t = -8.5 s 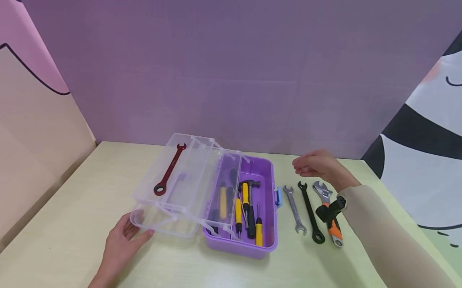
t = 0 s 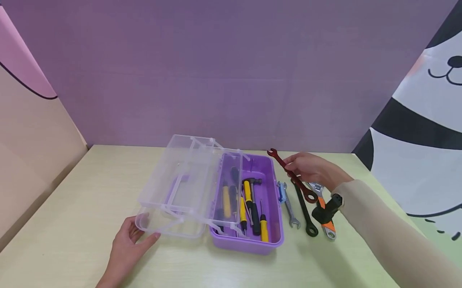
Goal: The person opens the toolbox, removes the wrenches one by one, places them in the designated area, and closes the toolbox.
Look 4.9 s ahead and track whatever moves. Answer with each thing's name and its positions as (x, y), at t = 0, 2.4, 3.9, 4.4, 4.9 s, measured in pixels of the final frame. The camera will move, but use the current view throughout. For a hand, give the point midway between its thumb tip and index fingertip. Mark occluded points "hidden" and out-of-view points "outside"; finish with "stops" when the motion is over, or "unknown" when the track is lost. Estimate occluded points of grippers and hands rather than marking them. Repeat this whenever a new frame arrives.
red combination wrench: (292, 176) hidden hidden hidden (341, 208)

